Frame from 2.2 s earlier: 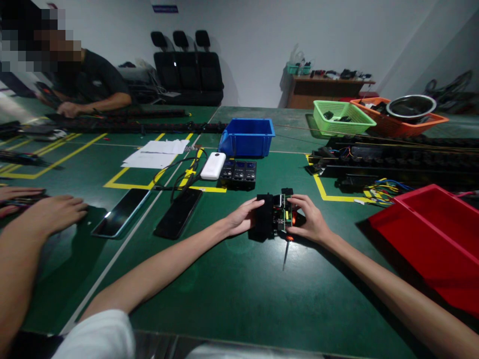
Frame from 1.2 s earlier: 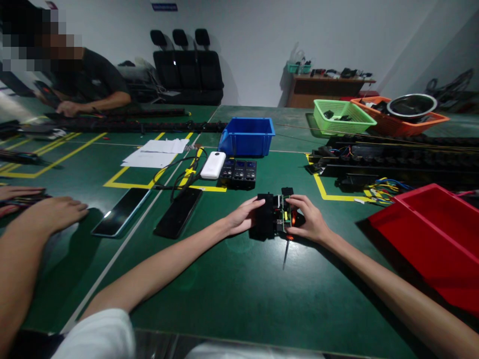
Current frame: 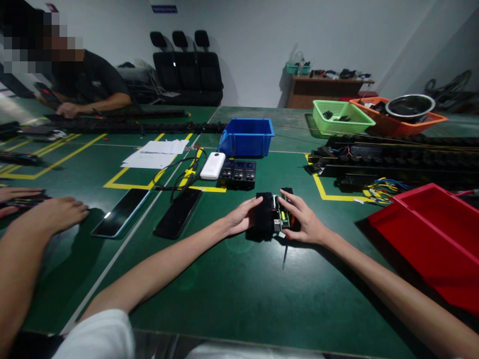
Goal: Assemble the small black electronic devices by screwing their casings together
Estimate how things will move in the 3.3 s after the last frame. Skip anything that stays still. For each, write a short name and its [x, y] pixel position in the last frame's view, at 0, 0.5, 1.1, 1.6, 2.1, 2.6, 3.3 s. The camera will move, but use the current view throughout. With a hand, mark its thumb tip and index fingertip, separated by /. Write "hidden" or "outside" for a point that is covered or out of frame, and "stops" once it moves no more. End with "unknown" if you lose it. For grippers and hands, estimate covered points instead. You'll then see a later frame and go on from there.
left hand: [264, 199]/[271, 199] [269, 205]/[274, 202] [270, 207]/[275, 204] [273, 218]/[279, 203] [274, 218]/[271, 198] [279, 226]/[273, 201] [279, 226]/[273, 207]
right hand: [284, 230]/[280, 200] [283, 232]/[284, 202] [283, 232]/[283, 206] [283, 231]/[284, 204] [285, 217]/[285, 195] [278, 219]/[282, 200] [279, 220]/[283, 201]

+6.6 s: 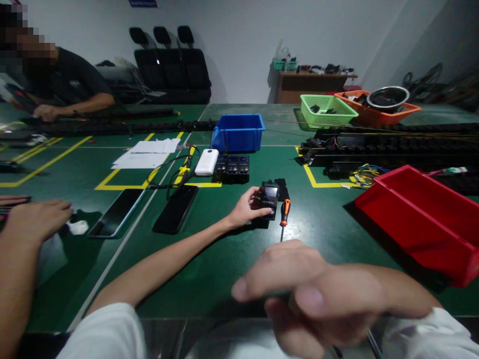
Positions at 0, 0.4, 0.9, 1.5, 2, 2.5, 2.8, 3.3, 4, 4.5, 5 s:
left hand: [272, 212]/[266, 195] [269, 207]/[264, 191] [270, 205]/[266, 189] [269, 204]/[263, 190] [269, 204]/[264, 192] [268, 203]/[263, 191] [268, 202]/[263, 193] [269, 203]/[264, 194] [269, 205]/[263, 195] stops
right hand: [265, 309]/[258, 291] [275, 196]/[279, 180] [271, 202]/[274, 186] [271, 202]/[274, 185] [272, 198]/[278, 184] [270, 202]/[275, 184] [269, 203]/[274, 185] [270, 203]/[274, 185] [271, 201]/[276, 183] stops

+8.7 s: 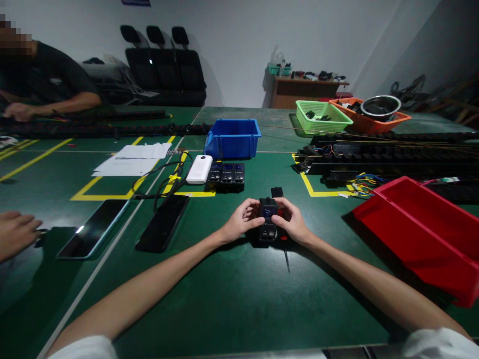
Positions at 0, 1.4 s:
left hand: [265, 221]/[263, 207] [261, 210]/[260, 201]

